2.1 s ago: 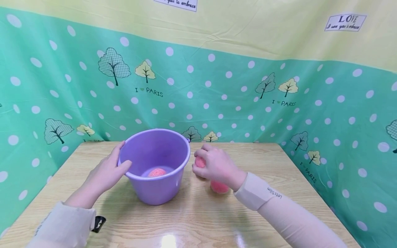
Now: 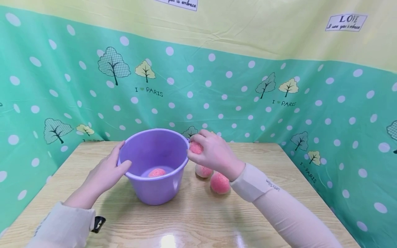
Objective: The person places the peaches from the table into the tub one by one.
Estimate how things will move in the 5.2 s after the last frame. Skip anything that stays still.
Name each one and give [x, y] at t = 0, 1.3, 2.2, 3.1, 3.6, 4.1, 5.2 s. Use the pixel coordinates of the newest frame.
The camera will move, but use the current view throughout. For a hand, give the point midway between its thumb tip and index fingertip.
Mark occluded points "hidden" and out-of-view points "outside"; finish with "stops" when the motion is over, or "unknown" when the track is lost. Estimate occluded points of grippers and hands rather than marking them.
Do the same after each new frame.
pink peach: [197, 148] [184, 144] [174, 141] [164, 140] [157, 141] [153, 145] [152, 149]
right hand: [186, 148] [174, 144] [163, 141] [153, 140] [146, 142] [142, 144] [141, 148]

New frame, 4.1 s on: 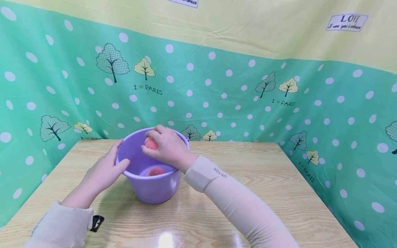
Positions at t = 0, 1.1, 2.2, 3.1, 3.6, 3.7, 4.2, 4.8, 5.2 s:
pink peach: [152, 144] [151, 148] [145, 163] stops
right hand: [141, 143] [140, 147] [150, 142] [169, 147] [178, 148] [180, 149] [188, 150] [195, 155] [198, 159]

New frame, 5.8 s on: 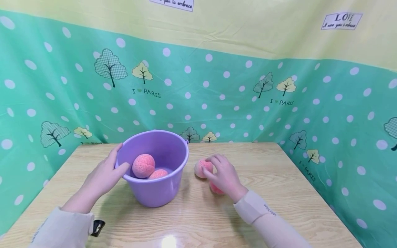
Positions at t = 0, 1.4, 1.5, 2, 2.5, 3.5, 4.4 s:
pink and cream peach: [216, 187] [217, 183] [216, 183] [216, 182] [215, 182] [215, 181] [216, 174]
right hand: [202, 166] [209, 178] [208, 178] [208, 182] [207, 183] [208, 180] [209, 174]

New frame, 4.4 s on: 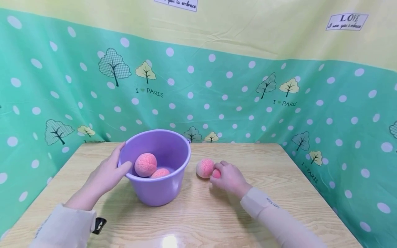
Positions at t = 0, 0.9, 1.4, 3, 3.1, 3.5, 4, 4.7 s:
pink and cream peach: [218, 174] [219, 161] [219, 153] [216, 143] [215, 142] [212, 140] [206, 140] [198, 140]
right hand: [211, 174] [211, 161] [211, 154] [207, 143] [207, 143] [203, 141] [197, 142] [187, 141]

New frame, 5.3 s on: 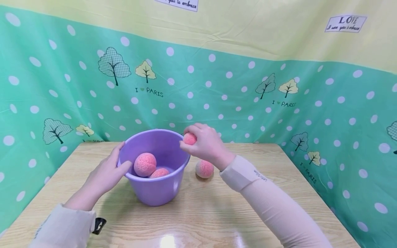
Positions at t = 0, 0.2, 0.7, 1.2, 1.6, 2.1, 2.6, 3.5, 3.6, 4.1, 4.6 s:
pink and cream peach: [191, 140] [188, 140] [180, 140] [173, 141] [167, 142] [162, 141] [159, 143] [165, 163] stops
right hand: [180, 140] [178, 140] [169, 140] [162, 142] [156, 142] [150, 141] [147, 144] [148, 141] [149, 141] [153, 137] [160, 136]

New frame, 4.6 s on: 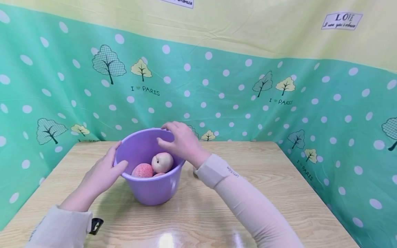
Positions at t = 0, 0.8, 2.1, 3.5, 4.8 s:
right hand: [156, 135] [172, 135] [189, 142] [192, 156] [192, 160]

